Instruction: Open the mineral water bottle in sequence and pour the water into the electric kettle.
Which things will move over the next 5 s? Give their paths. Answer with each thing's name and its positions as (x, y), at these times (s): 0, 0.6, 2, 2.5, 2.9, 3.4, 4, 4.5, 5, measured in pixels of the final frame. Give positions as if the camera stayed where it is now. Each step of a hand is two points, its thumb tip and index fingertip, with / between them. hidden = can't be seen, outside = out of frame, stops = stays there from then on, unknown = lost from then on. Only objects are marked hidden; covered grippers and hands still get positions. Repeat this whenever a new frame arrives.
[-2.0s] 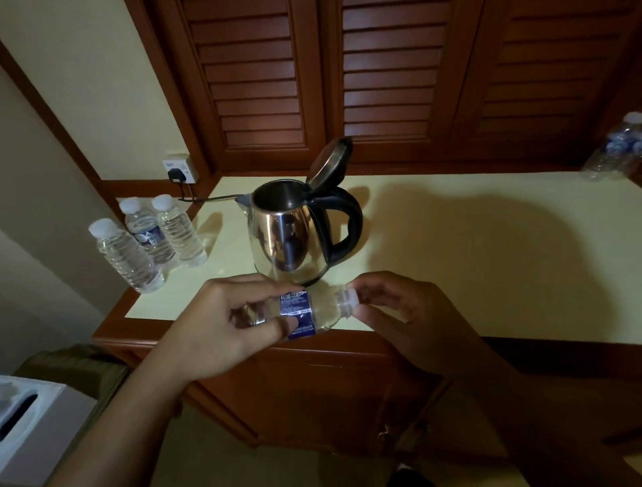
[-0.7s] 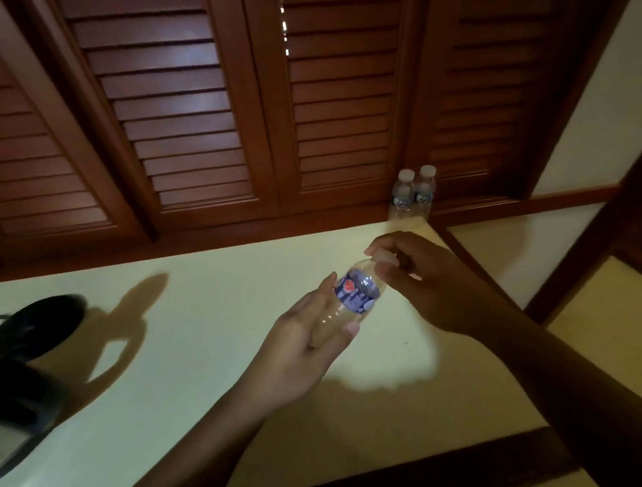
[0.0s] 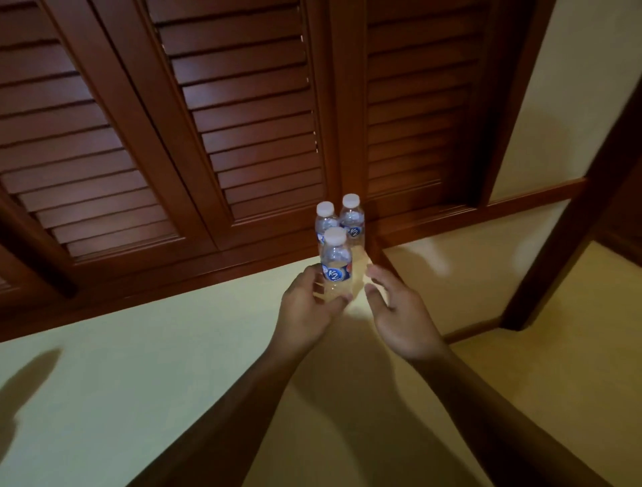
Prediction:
water bottle with blue label: (337, 269) (362, 249) hidden hidden hidden hidden hidden hidden hidden
white bottle cap: (335, 236) (361, 218) hidden hidden hidden hidden hidden hidden hidden
left hand: (349, 295)/(332, 270) (376, 270)/(354, 260) outside outside outside outside outside outside outside
right hand: (367, 287)/(364, 268) (379, 308)/(371, 303) outside outside outside outside unknown

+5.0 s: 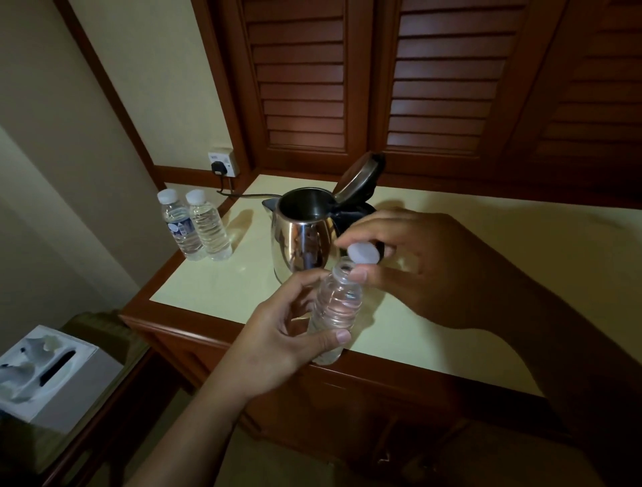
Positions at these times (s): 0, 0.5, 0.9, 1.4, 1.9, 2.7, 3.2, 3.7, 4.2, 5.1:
clear unlabeled water bottle: (334, 312) (292, 291) (247, 239) (257, 197) (254, 172) (257, 169) (272, 218) (335, 322) (382, 348) outside
white bottle cap: (363, 253) (365, 305) (366, 309) (366, 309) (366, 309) (366, 309) (372, 303) (379, 306) (452, 315) outside
left hand: (341, 335)/(335, 280) (306, 309)/(291, 264) (263, 258)/(249, 216) (253, 212)/(263, 163) (234, 205)/(276, 161) (238, 208)/(285, 163) (278, 230)/(266, 191) (332, 334)/(336, 294) (392, 321)/(411, 346) outside
right hand: (353, 267)/(337, 242) (358, 320)/(374, 320) (353, 317)/(377, 278) (355, 315)/(378, 276) (356, 314)/(377, 276) (360, 312)/(374, 276) (367, 314)/(367, 292) (372, 324)/(367, 288) (445, 332)/(431, 296) outside

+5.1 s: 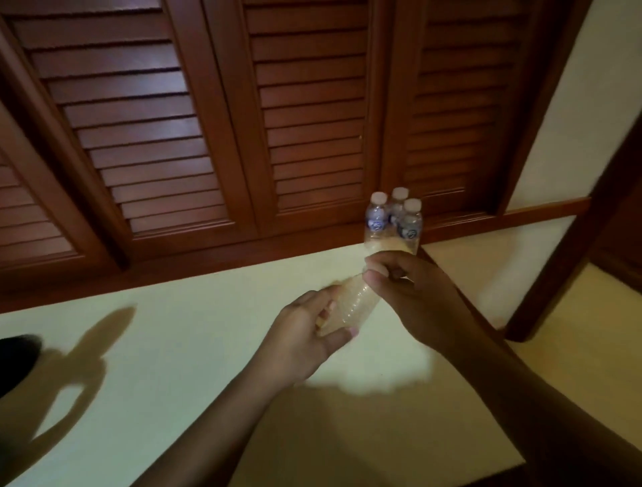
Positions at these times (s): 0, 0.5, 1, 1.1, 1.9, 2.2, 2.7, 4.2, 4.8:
clear unlabeled water bottle: (350, 303) (395, 238) (390, 233) (389, 233) (390, 231) hidden hidden hidden hidden
white bottle cap: (376, 270) (394, 218) (388, 211) (387, 211) (391, 207) hidden hidden hidden hidden
left hand: (354, 329)/(345, 288) (401, 255)/(385, 240) (395, 257)/(379, 243) (395, 257)/(378, 243) (329, 313)/(332, 296) (187, 425)/(182, 393) outside outside outside
right hand: (366, 275)/(366, 267) (416, 279)/(415, 264) (412, 293)/(410, 273) (409, 295)/(410, 272) (352, 312)/(345, 290) (222, 402)/(208, 378) outside outside outside

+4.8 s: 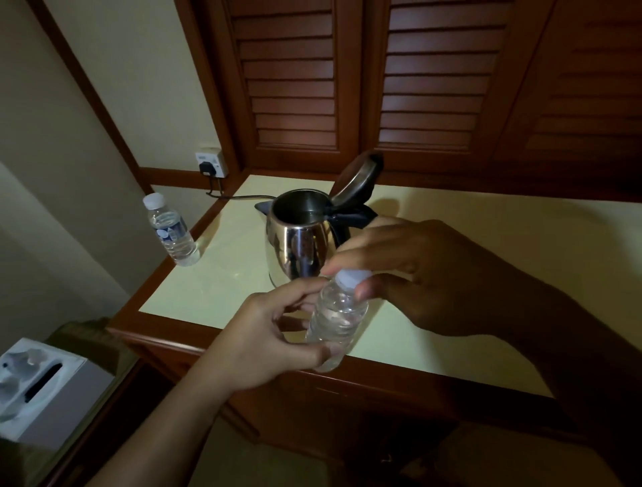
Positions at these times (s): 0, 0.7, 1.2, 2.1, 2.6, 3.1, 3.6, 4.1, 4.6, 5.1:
clear unlabeled water bottle: (335, 319) (271, 294) (250, 219) (260, 184) (254, 178) (249, 176) (239, 202) (317, 324) (367, 337) (538, 305)
white bottle cap: (353, 278) (350, 304) (357, 319) (357, 319) (357, 319) (357, 319) (359, 318) (368, 306) (427, 320) outside
left hand: (331, 345)/(334, 281) (277, 314)/(271, 265) (258, 234)/(256, 189) (229, 206)/(276, 165) (226, 210)/(271, 164) (223, 213)/(268, 164) (246, 211)/(235, 171) (314, 346)/(311, 295) (352, 333)/(361, 309) (524, 287)/(535, 330)
right hand: (355, 285)/(327, 266) (351, 316)/(352, 315) (344, 330)/(370, 285) (345, 327)/(379, 279) (345, 326)/(379, 280) (345, 326)/(377, 279) (352, 326)/(353, 306) (355, 325)/(362, 292) (422, 335)/(408, 292) (618, 283)/(591, 294)

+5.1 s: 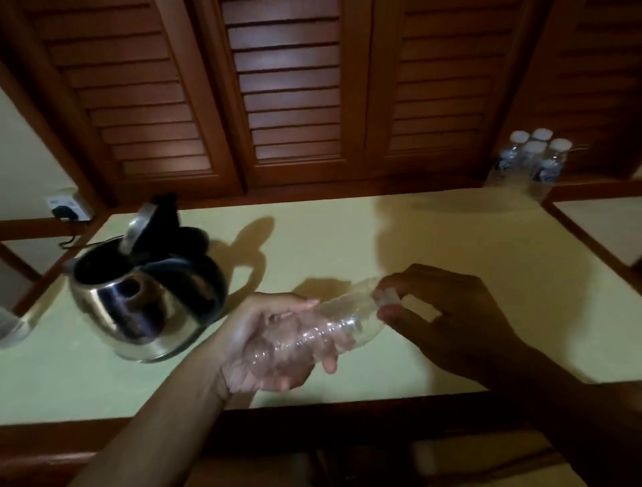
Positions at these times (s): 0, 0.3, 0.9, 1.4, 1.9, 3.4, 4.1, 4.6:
clear unlabeled water bottle: (319, 332) (498, 257) (566, 204) (567, 184) (573, 181) hidden hidden hidden
water bottle with blue label: (8, 326) (8, 326) (8, 326) (8, 326) (8, 326) (8, 326) outside (37, 428)
white bottle cap: (388, 299) (547, 237) (582, 177) (582, 158) (582, 157) hidden hidden hidden
left hand: (321, 311)/(347, 347) (483, 254)/(482, 258) (566, 229)/(539, 210) (565, 208)/(539, 199) (550, 214)/(532, 211) outside outside (39, 464)/(24, 408)
right hand: (381, 296)/(383, 303) (513, 212)/(537, 267) (610, 195)/(584, 199) (584, 225)/(563, 226) (569, 235)/(554, 234) (43, 442)/(57, 379) (43, 442)/(56, 381) outside

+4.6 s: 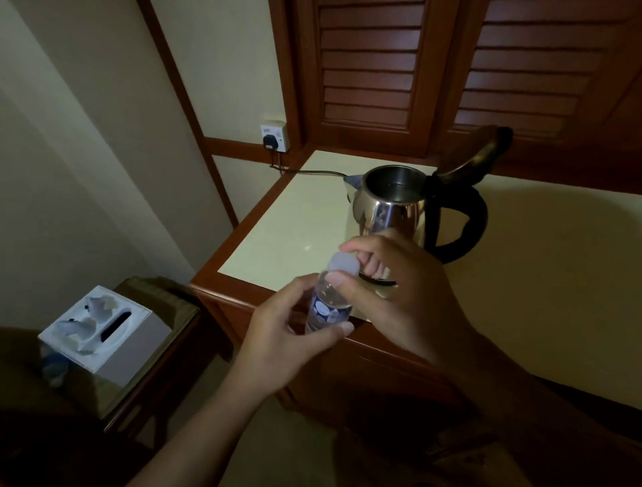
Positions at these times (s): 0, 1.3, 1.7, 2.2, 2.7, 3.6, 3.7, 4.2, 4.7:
water bottle with blue label: (330, 300) (382, 293) (337, 218) (341, 170) (343, 154) (356, 136) (356, 137) (340, 159) (357, 311)
white bottle cap: (343, 264) (458, 272) (452, 295) (441, 288) (441, 288) (441, 288) (441, 288) (446, 287) (433, 300)
left hand: (347, 327)/(335, 281) (384, 321)/(384, 272) (345, 241)/(337, 190) (340, 187)/(342, 134) (310, 174)/(352, 126) (317, 171)/(372, 121) (316, 171)/(373, 121) (338, 181)/(344, 118) (364, 329)/(353, 294)
right hand: (335, 276)/(345, 245) (455, 276)/(441, 270) (436, 298)/(442, 301) (422, 299)/(461, 261) (423, 298)/(457, 260) (425, 298)/(453, 262) (426, 297)/(453, 263) (445, 294)/(449, 279) (428, 314)/(431, 290)

